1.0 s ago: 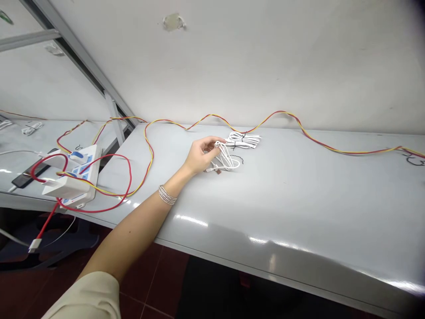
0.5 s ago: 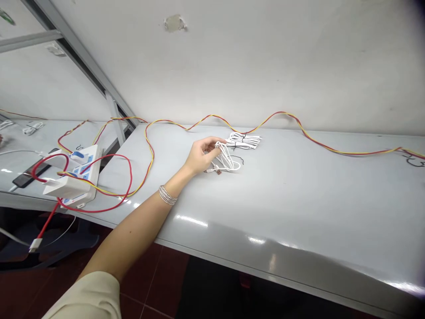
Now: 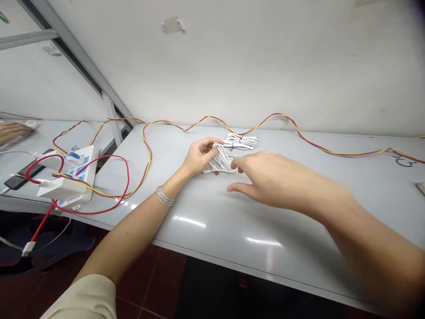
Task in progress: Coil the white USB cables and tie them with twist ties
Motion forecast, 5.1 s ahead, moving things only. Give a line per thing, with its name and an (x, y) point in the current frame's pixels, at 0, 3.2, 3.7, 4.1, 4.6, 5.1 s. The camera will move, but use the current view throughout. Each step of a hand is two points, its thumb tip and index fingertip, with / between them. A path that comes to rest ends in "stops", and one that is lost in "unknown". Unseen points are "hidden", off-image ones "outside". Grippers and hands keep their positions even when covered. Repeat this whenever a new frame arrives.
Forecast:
left hand: (223, 149)/(225, 145) (222, 150)/(226, 147) (223, 152)/(226, 148) (224, 152)/(225, 146) (223, 151)/(225, 142) (210, 143)/(216, 140)

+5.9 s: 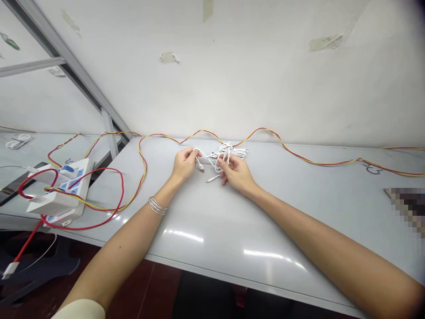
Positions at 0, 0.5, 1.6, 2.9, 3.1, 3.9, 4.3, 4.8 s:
untied white USB cable: (216, 160) (216, 161) (211, 165) stops
left hand: (198, 150)/(201, 157) (215, 160)/(215, 156) (213, 155)/(210, 158) (214, 159)/(212, 157) stops
right hand: (215, 159)/(217, 161) (212, 165)/(211, 166) (210, 170)/(208, 166) (213, 168)/(211, 173) (212, 169)/(209, 171) (210, 173)/(207, 162) (210, 172)/(207, 162) (212, 166)/(212, 167)

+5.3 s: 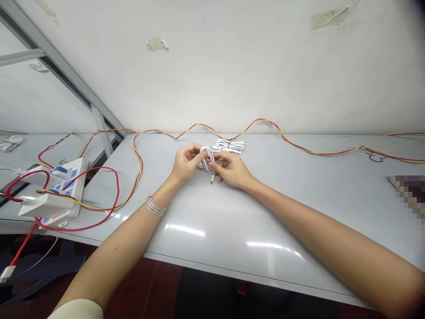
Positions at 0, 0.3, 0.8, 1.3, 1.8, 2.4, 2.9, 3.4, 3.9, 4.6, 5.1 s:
untied white USB cable: (208, 159) (197, 158) (192, 159) (201, 161) (206, 166) (205, 163) (210, 157) (209, 159) (209, 158) stops
left hand: (210, 152)/(206, 155) (194, 144)/(193, 153) (186, 143)/(185, 156) (198, 149)/(196, 158) (203, 157)/(201, 165) (200, 154)/(200, 160) (212, 156)/(210, 159) (215, 157)/(208, 161) (217, 158)/(210, 159) (209, 146)/(205, 153) (205, 142)/(201, 148)
right hand: (207, 163)/(206, 162) (218, 156)/(216, 154) (216, 162)/(216, 148) (215, 159)/(213, 147) (214, 156)/(211, 149) (207, 167)/(209, 165) (209, 161)/(214, 158) (208, 161)/(206, 164) (210, 163)/(207, 165) (211, 158)/(212, 164) (216, 155)/(214, 158)

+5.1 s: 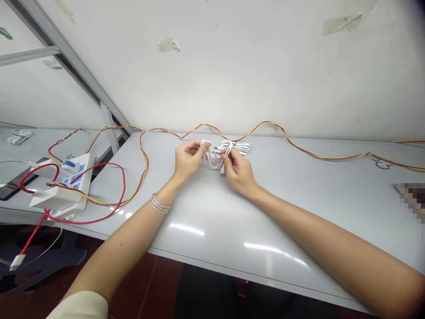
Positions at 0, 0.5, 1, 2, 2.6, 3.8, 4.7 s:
untied white USB cable: (215, 155) (214, 157) (217, 153) (215, 156) (214, 159) (222, 164) (221, 153)
left hand: (212, 142)/(208, 148) (211, 143)/(210, 149) (187, 133)/(190, 141) (223, 161)/(215, 146) (229, 161)/(225, 159) (228, 172)/(229, 163) (223, 156)/(216, 165)
right hand: (222, 155)/(220, 158) (224, 154)/(219, 149) (232, 145)/(226, 148) (220, 154)/(219, 147) (217, 162)/(219, 154) (224, 155)/(228, 160) (227, 149)/(227, 150)

